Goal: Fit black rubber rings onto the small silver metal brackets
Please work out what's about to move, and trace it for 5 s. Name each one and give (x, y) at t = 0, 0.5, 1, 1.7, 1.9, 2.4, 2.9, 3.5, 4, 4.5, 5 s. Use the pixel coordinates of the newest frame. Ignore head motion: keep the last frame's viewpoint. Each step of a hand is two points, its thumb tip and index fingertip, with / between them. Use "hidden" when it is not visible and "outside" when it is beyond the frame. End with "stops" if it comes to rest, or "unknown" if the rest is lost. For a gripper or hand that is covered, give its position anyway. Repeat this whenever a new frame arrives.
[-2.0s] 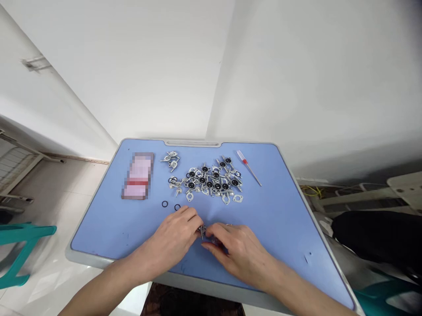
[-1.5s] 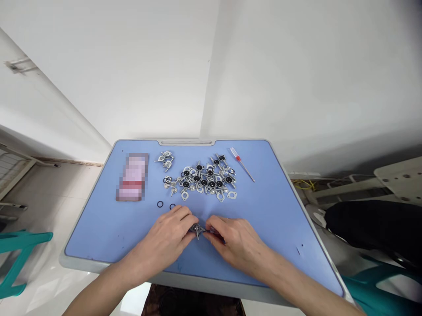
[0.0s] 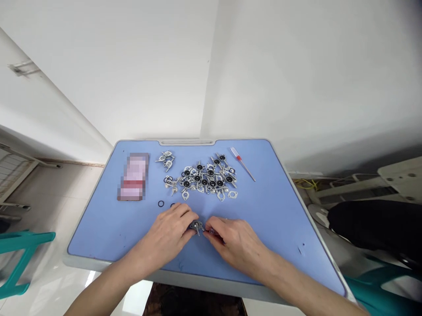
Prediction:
silver metal bracket with black centre: (197, 226) (196, 222) (195, 221) (195, 221) (194, 221) (195, 221) (195, 219) (195, 219) (194, 210) (198, 215) (202, 218)
left hand: (194, 227)/(199, 223) (193, 224)/(195, 223) (193, 222)/(195, 223) (191, 222)/(195, 221) (185, 220)/(195, 217) (189, 227)/(190, 220) (188, 220)/(190, 220) (197, 227)/(192, 218) (191, 214)/(192, 210) (197, 218)/(196, 211) (198, 219)/(201, 216)
right hand: (210, 230)/(210, 234) (208, 226)/(205, 224) (205, 221)/(199, 222) (205, 227)/(202, 218) (207, 223)/(204, 214) (205, 223)/(199, 215) (204, 221)/(198, 215) (204, 219)/(201, 218) (204, 214)/(201, 213) (206, 219)/(206, 219) (209, 218)/(210, 226)

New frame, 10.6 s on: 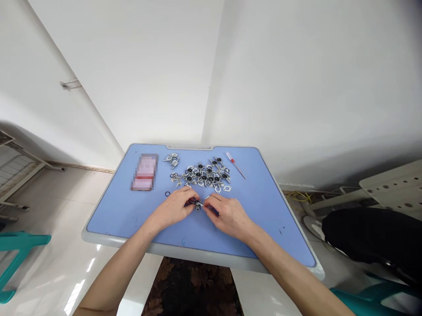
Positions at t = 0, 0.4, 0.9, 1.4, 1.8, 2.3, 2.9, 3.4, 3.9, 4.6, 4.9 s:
flat silver flange ring: hidden hidden (209, 198) (209, 198) (209, 198) (209, 198) (208, 198) (198, 196) (197, 194) (197, 187) (196, 187)
left hand: (193, 204)/(200, 204) (194, 204)/(200, 205) (195, 205)/(201, 205) (195, 205)/(201, 205) (195, 205)/(201, 205) (188, 201)/(201, 200) (185, 187)/(192, 188) (185, 185)/(191, 184) (183, 184)/(190, 184) (195, 187)/(193, 193) (196, 189)/(193, 194)
right hand: (206, 205)/(206, 208) (205, 208)/(205, 209) (205, 210)/(205, 209) (208, 209)/(206, 208) (208, 211)/(206, 213) (224, 194)/(220, 194) (213, 198)/(211, 196) (208, 196)/(204, 192) (201, 194)/(197, 192) (198, 183)/(199, 189) (198, 184)/(200, 188)

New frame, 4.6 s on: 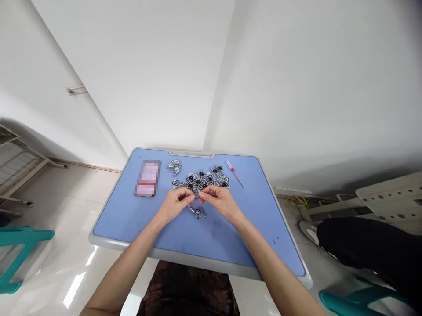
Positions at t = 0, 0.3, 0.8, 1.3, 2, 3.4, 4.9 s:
flat silver flange ring: (197, 197) (197, 197) (199, 201) (195, 199) (195, 200) (199, 206) hidden
left hand: (195, 197)/(193, 201) (196, 199)/(193, 203) (199, 202)/(196, 209) (197, 197)/(192, 198) (198, 200)/(197, 203) (195, 206)/(199, 208) (198, 214)/(202, 214)
right hand: (198, 193)/(200, 198) (199, 194)/(200, 197) (200, 197)/(201, 200) (197, 201)/(199, 203) (209, 213)/(209, 217) (203, 211)/(202, 214) (210, 218)/(209, 220)

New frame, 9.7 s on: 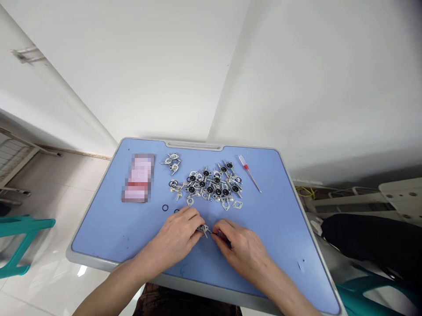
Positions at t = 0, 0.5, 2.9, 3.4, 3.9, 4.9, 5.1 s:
right hand: (218, 232)/(215, 236) (240, 204)/(239, 207) unknown

